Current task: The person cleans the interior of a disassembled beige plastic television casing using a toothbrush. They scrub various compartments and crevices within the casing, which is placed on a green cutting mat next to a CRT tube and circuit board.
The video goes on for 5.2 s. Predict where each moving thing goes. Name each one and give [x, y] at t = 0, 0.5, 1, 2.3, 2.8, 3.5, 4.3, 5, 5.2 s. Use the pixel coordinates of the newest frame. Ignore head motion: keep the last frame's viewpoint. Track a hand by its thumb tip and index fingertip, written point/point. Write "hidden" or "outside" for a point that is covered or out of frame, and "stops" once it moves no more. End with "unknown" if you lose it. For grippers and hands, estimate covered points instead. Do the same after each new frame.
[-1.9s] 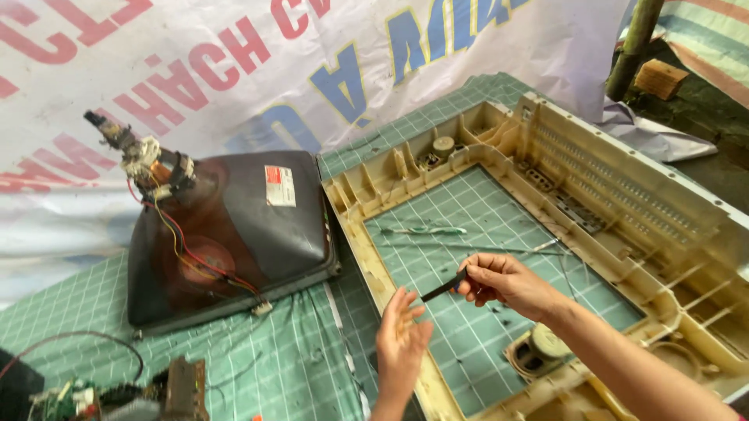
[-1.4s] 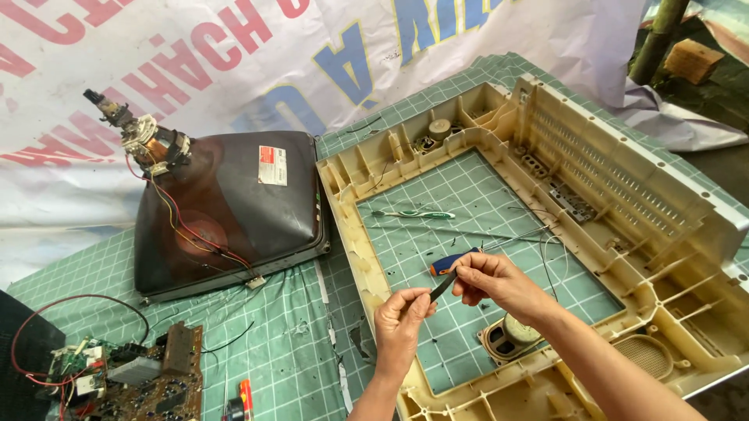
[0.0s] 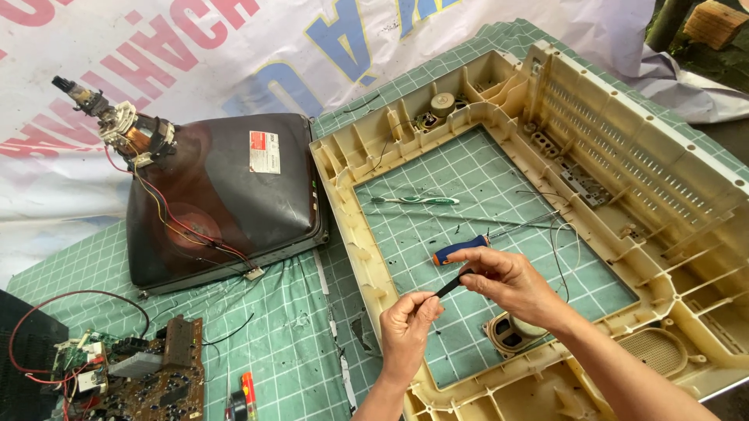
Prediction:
green and white toothbrush: [415, 200] [415, 200] [415, 200] [415, 200] [415, 200] [417, 176] [417, 172] [416, 170] [417, 177]
short black strip: [451, 285] [448, 280] [372, 272] [253, 330] stops
left hand: [435, 299]/[438, 297] [431, 298]/[435, 297] [343, 301]/[348, 297] [417, 296]/[413, 286] [422, 297]/[414, 284] [420, 295]/[416, 281] [424, 302]/[414, 282] [435, 317]/[415, 314] [437, 320]/[410, 330]
right hand: [460, 280]/[447, 262] [465, 271]/[466, 276] [473, 263]/[470, 261] [488, 250]/[487, 248] [437, 200]/[438, 189] [425, 180]/[426, 181] [417, 165]/[431, 181] [412, 169]/[426, 183] [418, 174]/[432, 189]

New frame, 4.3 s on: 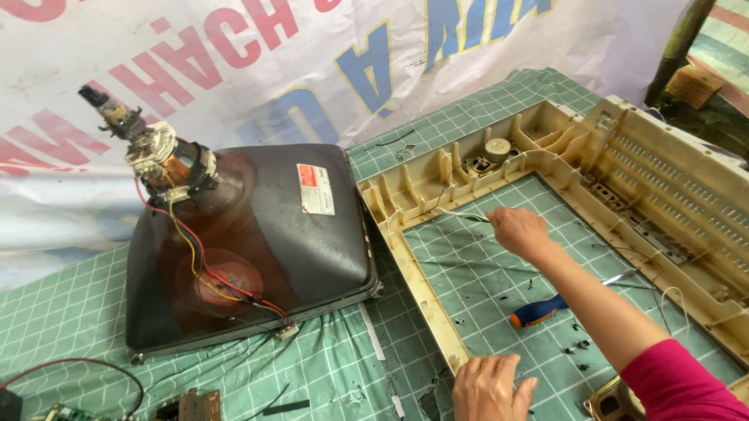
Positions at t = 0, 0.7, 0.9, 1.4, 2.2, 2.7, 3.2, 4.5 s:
green and white toothbrush: [480, 219] [482, 217] [480, 223] [601, 221] [505, 211] [578, 204] [571, 201] [524, 202]
left hand: [533, 382]/[516, 356] [537, 398]/[505, 391] [538, 401]/[497, 409] [536, 396]/[503, 390] [529, 396]/[504, 367] [534, 397]/[510, 370] [532, 395]/[508, 362] [534, 386]/[507, 360]
right hand: [488, 212]/[502, 231] [487, 217]/[500, 233] [489, 223]/[502, 238] [608, 229]/[623, 225] [523, 221]/[511, 216] [593, 213]/[588, 211] [578, 214]/[566, 206] [530, 211]/[520, 200]

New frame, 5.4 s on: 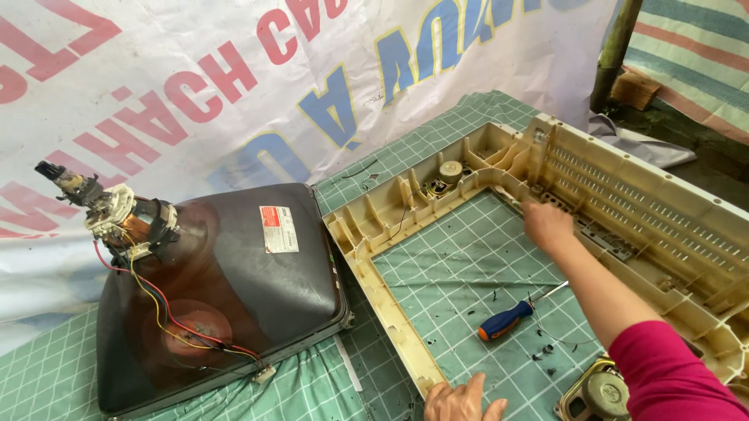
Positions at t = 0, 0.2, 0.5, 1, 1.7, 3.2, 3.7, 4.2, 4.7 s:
green and white toothbrush: [520, 205] [529, 205] [529, 209] [574, 226] [653, 294] [626, 280] [636, 278] [699, 324] [723, 338]
right hand: [540, 213]/[526, 217] [551, 210]/[545, 219] [551, 217]/[541, 224] [580, 232]/[574, 235] [683, 296]/[676, 312] [664, 285]/[647, 300] [661, 292]/[651, 300] outside/[741, 366] outside/[741, 367]

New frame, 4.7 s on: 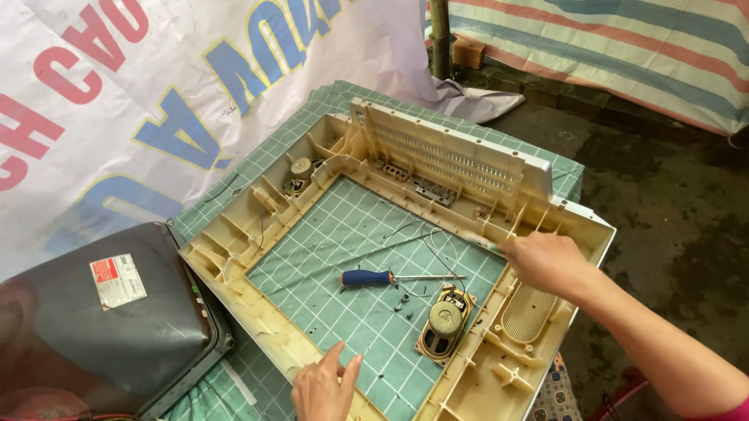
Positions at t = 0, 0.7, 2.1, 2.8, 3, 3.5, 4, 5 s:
green and white toothbrush: [499, 248] [478, 237] [538, 250] [468, 247] [417, 273] [391, 273] [322, 241] [231, 250]
left hand: [357, 358]/[341, 343] [359, 358]/[342, 343] [361, 360]/[344, 344] [362, 362]/[344, 346] [364, 361]/[345, 346] [398, 290]/[404, 287] [324, 249]/[330, 252] [232, 261]/[232, 260]
right hand: [522, 257]/[514, 265] [493, 246]/[480, 237] [557, 259]/[566, 267] [485, 261]/[481, 251] [437, 280]/[438, 278] [415, 299]/[422, 291] [418, 316]/[412, 292] [418, 331]/[414, 318]

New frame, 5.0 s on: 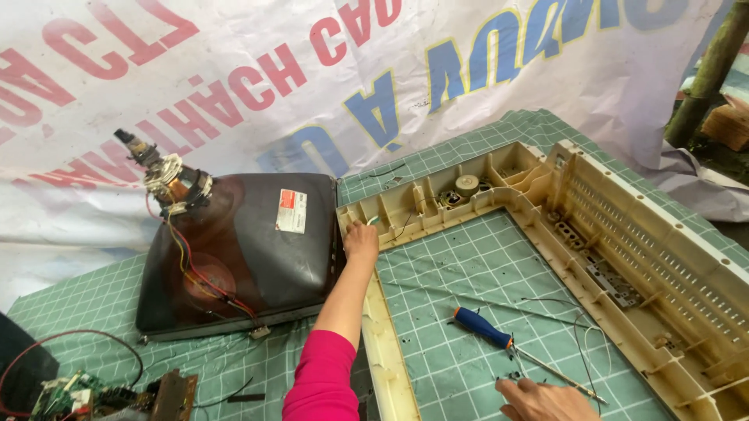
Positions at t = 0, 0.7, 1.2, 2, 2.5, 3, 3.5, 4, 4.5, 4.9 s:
green and white toothbrush: [369, 225] [391, 221] [398, 215] [409, 211] [424, 204] [425, 204] [376, 238] [482, 393] [436, 329] [393, 302]
left hand: [365, 234]/[366, 233] [376, 234]/[381, 235] [386, 230]/[386, 229] [390, 218]/[394, 217] [414, 225]/[414, 223] [414, 217]/[416, 220] [354, 256]/[365, 250] outside outside/[415, 405] outside
right hand: [505, 408]/[507, 392] [515, 403]/[514, 387] [517, 402]/[518, 388] [510, 402]/[510, 388] [512, 399]/[513, 385] [514, 396]/[511, 380] [518, 391]/[515, 372] outside/[448, 399] [442, 346]/[439, 362] [402, 312]/[401, 304]

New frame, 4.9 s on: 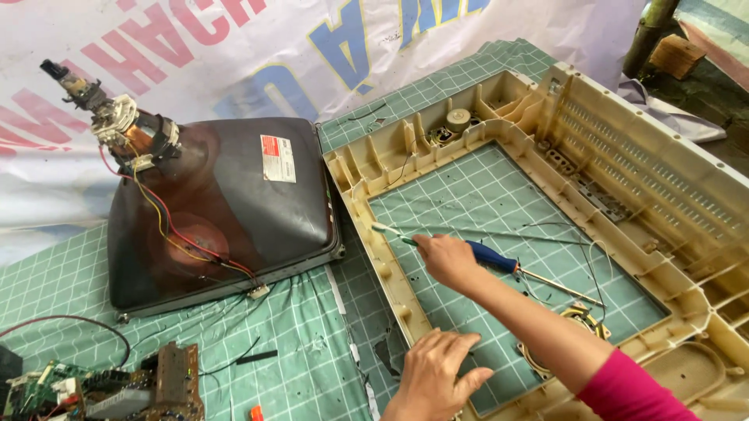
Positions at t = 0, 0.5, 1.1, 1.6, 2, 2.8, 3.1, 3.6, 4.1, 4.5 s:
green and white toothbrush: [407, 239] [402, 222] [411, 221] [468, 227] [658, 224] [666, 197] [662, 189] [666, 209] [667, 210] [687, 238]
left hand: [491, 370]/[476, 338] [486, 364]/[472, 338] [484, 363]/[471, 340] [485, 363]/[475, 338] [479, 364]/[468, 337] [477, 359]/[461, 332] stops
right hand: [419, 247]/[415, 240] [425, 238]/[404, 221] [439, 235]/[416, 222] [493, 246]/[478, 235] [695, 256]/[660, 223] [675, 224]/[678, 215] [687, 213]/[676, 198] [701, 226]/[672, 216] [703, 234]/[684, 232] [704, 244]/[709, 258]

